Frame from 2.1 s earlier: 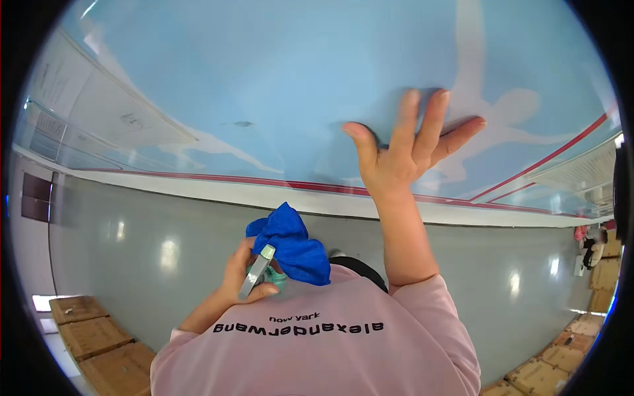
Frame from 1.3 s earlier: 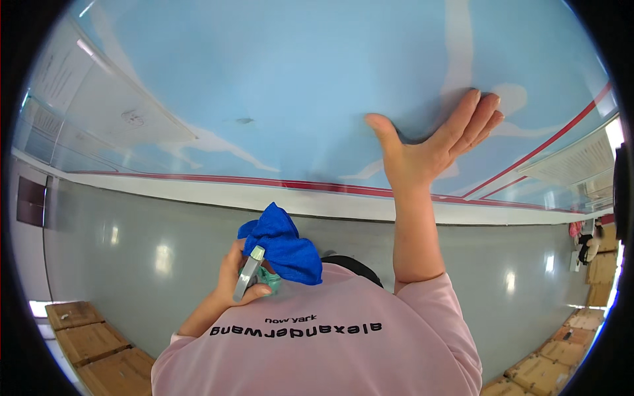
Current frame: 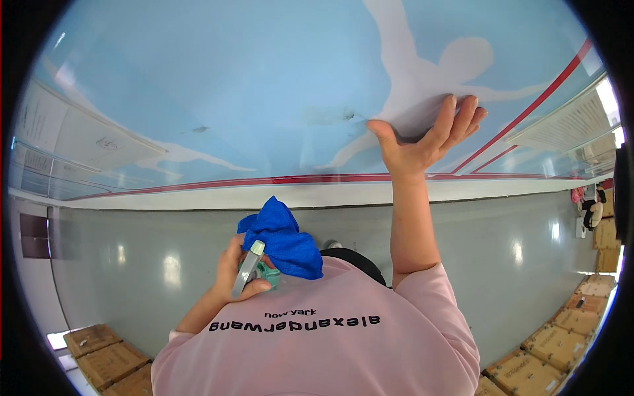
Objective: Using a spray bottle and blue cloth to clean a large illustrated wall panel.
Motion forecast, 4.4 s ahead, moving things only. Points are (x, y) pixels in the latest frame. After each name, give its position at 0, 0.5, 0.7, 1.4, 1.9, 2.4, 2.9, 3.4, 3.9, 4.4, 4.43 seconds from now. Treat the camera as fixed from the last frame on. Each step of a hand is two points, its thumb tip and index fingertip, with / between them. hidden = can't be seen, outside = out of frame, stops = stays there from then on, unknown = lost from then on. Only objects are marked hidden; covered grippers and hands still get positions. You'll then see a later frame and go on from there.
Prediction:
right hand: (359, 123)/(442, 94) (343, 135)/(442, 88) (340, 119)/(453, 84) (342, 118)/(434, 81) (316, 119)/(406, 73) (329, 118)/(416, 72) (322, 118)/(399, 73) unknown

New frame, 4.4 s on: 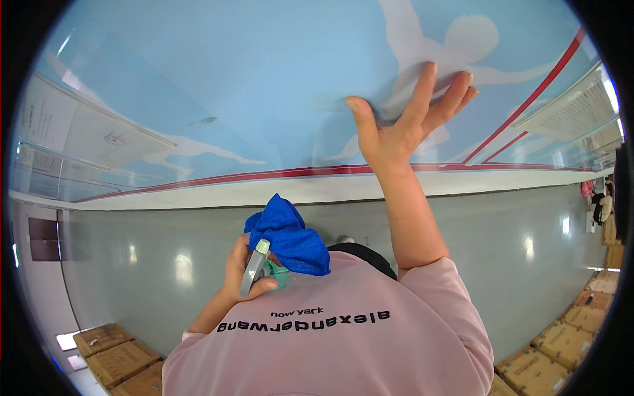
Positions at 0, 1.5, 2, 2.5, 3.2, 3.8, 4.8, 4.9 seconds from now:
right hand: (344, 98)/(423, 61) (345, 102)/(412, 62) (356, 97)/(404, 60) (348, 94)/(409, 61) (389, 128)/(412, 98) (409, 158)/(411, 195) (442, 196)/(423, 203) (439, 194)/(421, 197)

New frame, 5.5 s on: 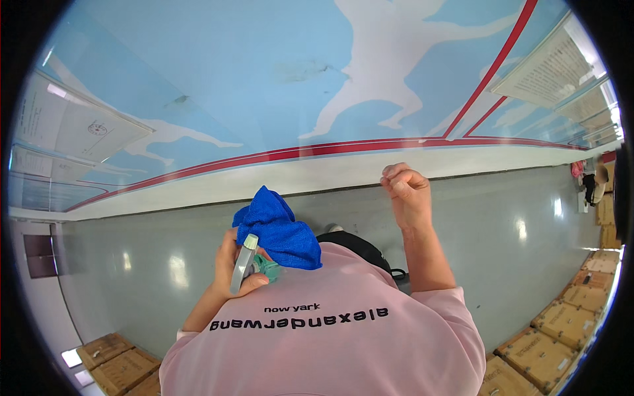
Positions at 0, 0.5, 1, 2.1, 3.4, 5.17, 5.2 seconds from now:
right hand: (394, 184)/(392, 186) (439, 170)/(431, 180) (432, 179)/(430, 188) (410, 196)/(405, 185) (414, 202)/(404, 197) (430, 207)/(413, 192) (431, 207)/(413, 192)

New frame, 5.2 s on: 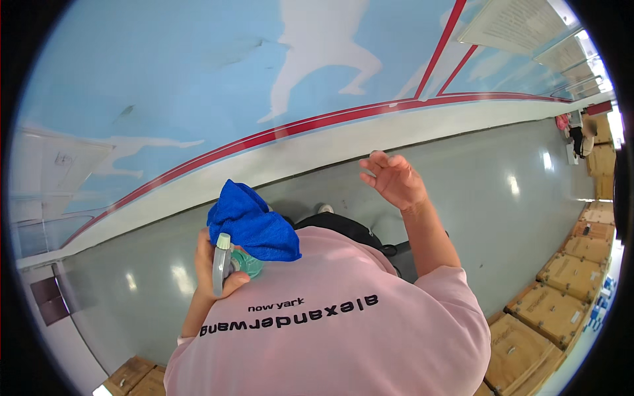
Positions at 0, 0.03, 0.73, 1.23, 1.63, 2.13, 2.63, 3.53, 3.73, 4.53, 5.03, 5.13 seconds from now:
right hand: (410, 173)/(388, 159) (410, 173)/(387, 159) (324, 77)/(359, 85) (285, 53)/outside (288, 34)/outside (236, 66)/outside (264, 51)/outside (269, 52)/outside (264, 62)/outside (272, 55)/outside (254, 50)/outside (253, 54)/outside

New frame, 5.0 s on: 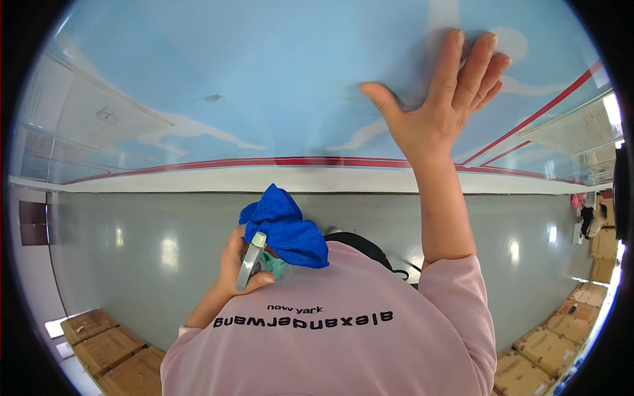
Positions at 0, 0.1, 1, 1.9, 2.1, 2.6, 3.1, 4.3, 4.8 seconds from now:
right hand: (359, 86)/(450, 31) (357, 89)/(446, 32) (369, 84)/(433, 35) (353, 86)/(415, 35) (378, 86)/(422, 40) (366, 91)/(433, 41) (371, 89)/(436, 41) (374, 87)/(426, 41) (347, 88)/(421, 33)

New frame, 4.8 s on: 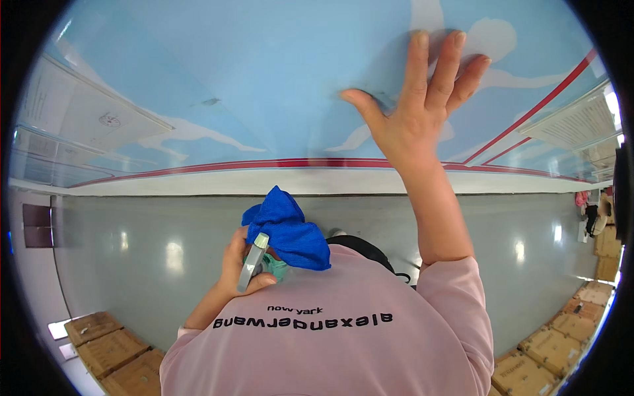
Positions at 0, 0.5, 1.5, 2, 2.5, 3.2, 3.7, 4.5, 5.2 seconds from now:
blue cloth: (287, 230) (285, 231) (285, 231) (285, 231) (285, 232) (287, 234) (295, 236) (287, 230) (326, 238)
green spray bottle with grey trigger head: (259, 263) (258, 265) (258, 265) (258, 265) (259, 267) (260, 268) (265, 268) (258, 263) (282, 273)
right hand: (341, 91)/(411, 34) (355, 98)/(417, 43) (341, 95)/(410, 38) (372, 90)/(400, 50) (373, 91)/(427, 41) (429, 118)/(441, 84) (428, 157)/(417, 186) (377, 196)/(358, 135) (353, 240)/(368, 232)

